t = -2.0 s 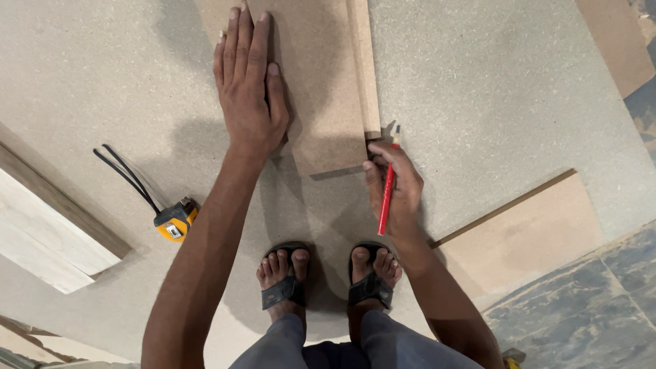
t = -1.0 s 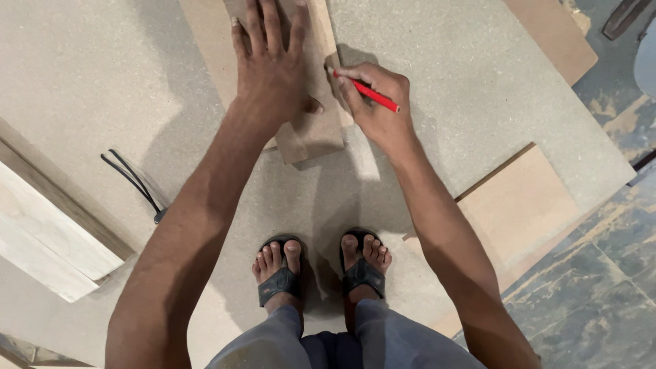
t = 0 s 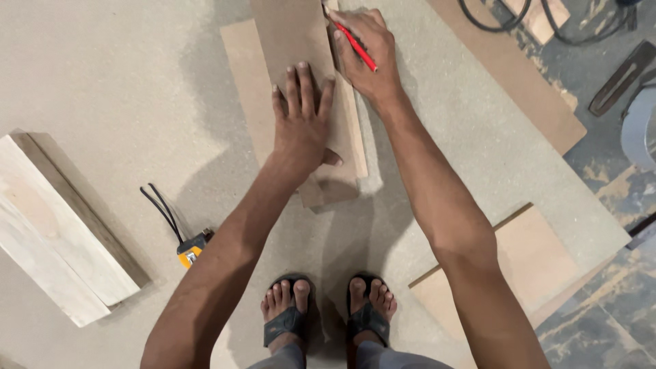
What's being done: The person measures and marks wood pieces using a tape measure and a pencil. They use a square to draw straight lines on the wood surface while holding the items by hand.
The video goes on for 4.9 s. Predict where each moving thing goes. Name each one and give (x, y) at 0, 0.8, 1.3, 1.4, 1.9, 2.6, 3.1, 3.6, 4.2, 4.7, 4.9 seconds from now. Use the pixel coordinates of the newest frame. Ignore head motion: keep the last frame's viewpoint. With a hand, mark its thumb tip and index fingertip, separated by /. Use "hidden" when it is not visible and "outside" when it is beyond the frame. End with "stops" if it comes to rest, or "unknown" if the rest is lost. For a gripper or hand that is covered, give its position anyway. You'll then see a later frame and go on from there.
red pencil: (352, 42) (384, 191) (363, 101) (352, 57) (377, 157) (329, 117) (459, 115) (380, 136) (397, 187) (548, 253) (617, 254)
wide light MDF panel: (256, 92) (256, 92) (256, 92) (256, 92) (256, 92) (256, 92) (256, 92) (290, 128) (332, 184) (360, 161) (399, 189)
long narrow brown MDF strip: (304, 87) (308, 93) (307, 85) (306, 84) (312, 97) (318, 86) (441, 82) (452, 117) stops
left hand: (337, 164)/(328, 75) (338, 155)/(326, 64) (339, 153)/(326, 63) (338, 155)/(325, 65) (340, 152)/(327, 63) (285, 134)/(279, 103) (284, 149)/(279, 120) (270, 158)/(257, 127) (272, 231)/(242, 203) (317, 193)/(300, 184) (381, 209)/(356, 200)
right hand: (339, 31)/(333, 11) (372, 177)/(362, 171) (353, 94)/(344, 71) (340, 48)/(334, 26) (367, 146)/(354, 129) (301, 146)/(333, 93) (404, 132)/(460, 90) (368, 139)/(374, 117) (377, 186)/(389, 161) (533, 241)/(545, 231) (619, 245)/(614, 234)

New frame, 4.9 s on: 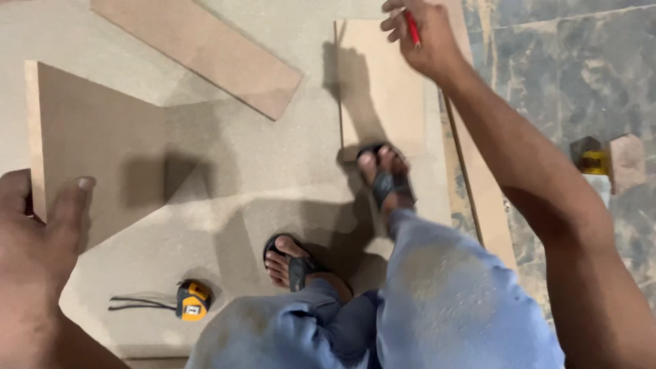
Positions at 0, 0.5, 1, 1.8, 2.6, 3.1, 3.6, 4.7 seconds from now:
red pencil: (411, 25) (452, 17) (529, 10) (447, 10) outside (142, 6) hidden outside
wide light MDF panel: (97, 154) (164, 180) (136, 198) (122, 220) outside outside outside outside
dark metal try square: outside outside outside outside (207, 87) (149, 118) hidden outside
left hand: (86, 184)/(67, 195) (231, 227)/(199, 192) (211, 248)/(193, 215) (207, 241)/(175, 215) outside (21, 336)/(7, 341) (22, 339)/(10, 353) outside
right hand: (404, 15)/(390, 11) (436, 19)/(439, 13) (493, 2)/outside (417, 31)/(420, 8) (254, 34)/outside (197, 30)/outside unknown

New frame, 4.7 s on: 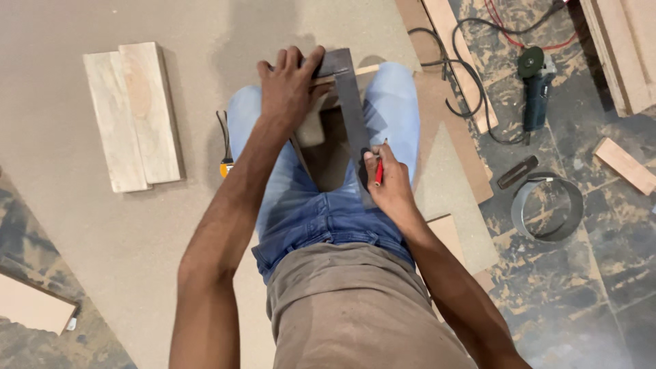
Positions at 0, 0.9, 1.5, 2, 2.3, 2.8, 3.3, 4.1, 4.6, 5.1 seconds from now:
red pencil: (381, 164) (411, 92) (400, 69) stops
wide light MDF panel: (328, 103) (338, 85) (325, 74) stops
dark metal try square: (345, 87) (355, 80) (355, 76) stops
left hand: (328, 88)/(320, 48) (340, 90)/(333, 56) (344, 96)/(335, 63) stops
right hand: (371, 151)/(373, 148) (394, 81)/(395, 73) (383, 72)/(384, 68) (377, 74)/(378, 70) stops

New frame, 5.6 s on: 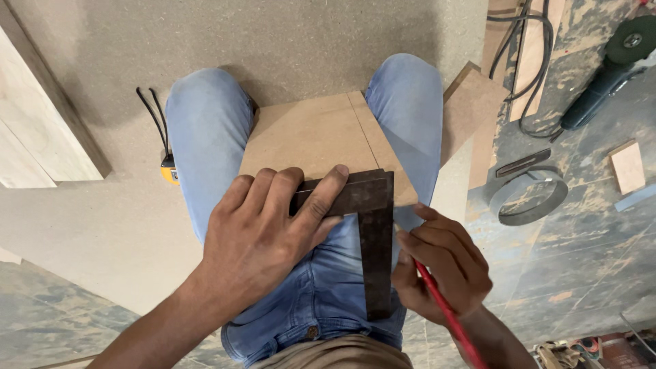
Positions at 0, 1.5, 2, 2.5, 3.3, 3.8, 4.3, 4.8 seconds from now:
red pencil: (443, 302) (440, 320) (506, 322) outside (389, 313) (387, 303) (371, 307) (375, 326)
wide light MDF panel: (319, 146) (333, 167) (340, 134) (299, 213) (278, 251) (266, 291) (270, 279) (271, 319)
dark metal try square: (372, 204) (418, 199) (597, 215) (635, 323) (376, 294) (376, 309) (348, 308) (353, 354)
left hand: (335, 227)/(340, 172) (335, 233)/(311, 164) (339, 64)/(319, 25) (296, 167)/(255, 141) (286, 187)/outside (274, 226)/outside (263, 256)/(165, 342) (265, 328)/outside
right hand: (406, 241)/(410, 233) (402, 278)/(387, 273) (500, 274)/(477, 260) (504, 360)/(480, 321) (361, 312)/(342, 282) (362, 301)/(341, 270) (344, 311)/(323, 276) (360, 336)/(344, 299)

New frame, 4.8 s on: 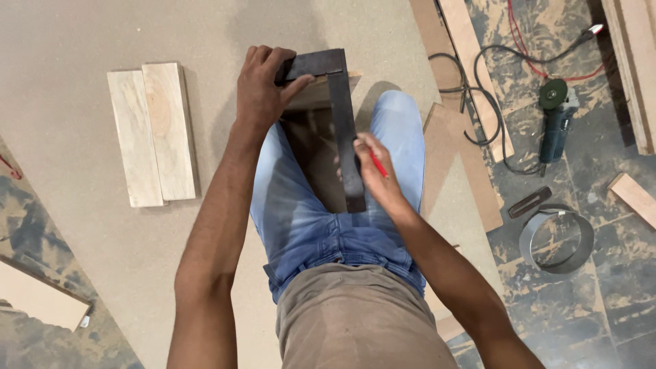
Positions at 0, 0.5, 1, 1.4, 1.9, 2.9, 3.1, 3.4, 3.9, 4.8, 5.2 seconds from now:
red pencil: (374, 159) (389, 134) (371, 115) (365, 112) (370, 124) (369, 120) (373, 118) (368, 116) (381, 150) (483, 171) (459, 210)
dark metal try square: (337, 80) (338, 85) (337, 79) (337, 75) (336, 74) (335, 76) (334, 77) (336, 80) (334, 84) (457, 102) (441, 163)
left hand: (311, 80)/(290, 57) (311, 81)/(292, 57) (310, 77)/(289, 52) (310, 72)/(289, 48) (308, 73)/(287, 48) (307, 74)/(287, 47) (307, 76)/(286, 49) (308, 78)/(288, 52) (311, 81)/(284, 58) (308, 97)/(291, 86) (306, 87)/(297, 79)
right hand: (359, 139)/(348, 138) (375, 117)/(377, 106) (367, 114)/(363, 89) (360, 112)/(358, 85) (365, 120)/(362, 96) (363, 117)/(360, 92) (367, 118)/(364, 94) (362, 115)/(360, 88) (364, 132)/(357, 121) (457, 163)/(469, 168) (437, 208)/(446, 207)

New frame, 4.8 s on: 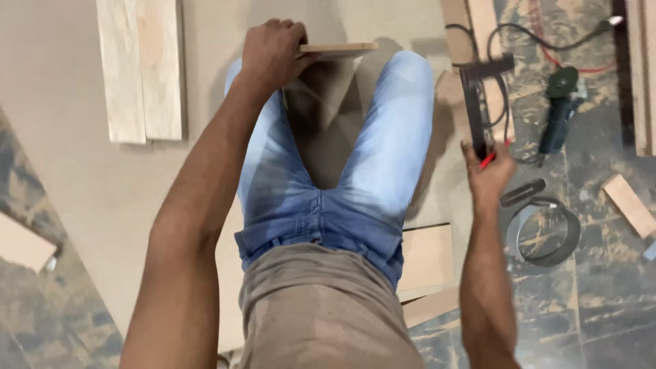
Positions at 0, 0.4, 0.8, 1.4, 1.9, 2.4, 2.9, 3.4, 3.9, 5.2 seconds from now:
red pencil: (490, 158) (457, 197) (461, 142) (379, 32) outside (378, 45) (286, 76) (357, 60) (350, 60) (370, 79)
wide light MDF panel: (323, 53) (336, 54) (308, 30) (313, 35) (313, 8) (309, 40) stops
dark metal try square: (474, 82) (446, 149) (439, 131) (416, 95) stops
yellow and black tape measure: hidden hidden (227, 86) (227, 86) (227, 86) (227, 86) (260, 78) (265, 49) stops
left hand: (317, 58)/(299, 43) (316, 48)/(306, 37) outside (263, 24)/(259, 37) (286, 24)/(284, 6) (272, 85)/(270, 48) (266, 108)/(259, 79) (275, 72)/(267, 62) (272, 68)/(270, 58) (268, 64)/(273, 59)
right hand: (464, 147)/(476, 154) (436, 193)/(445, 193) (443, 145)/(455, 137) (352, 57)/(370, 13) outside (372, 39)/(378, 28) (276, 80)/(272, 66) (348, 61)/(348, 56) (343, 60)/(343, 54) (350, 75)/(349, 70)

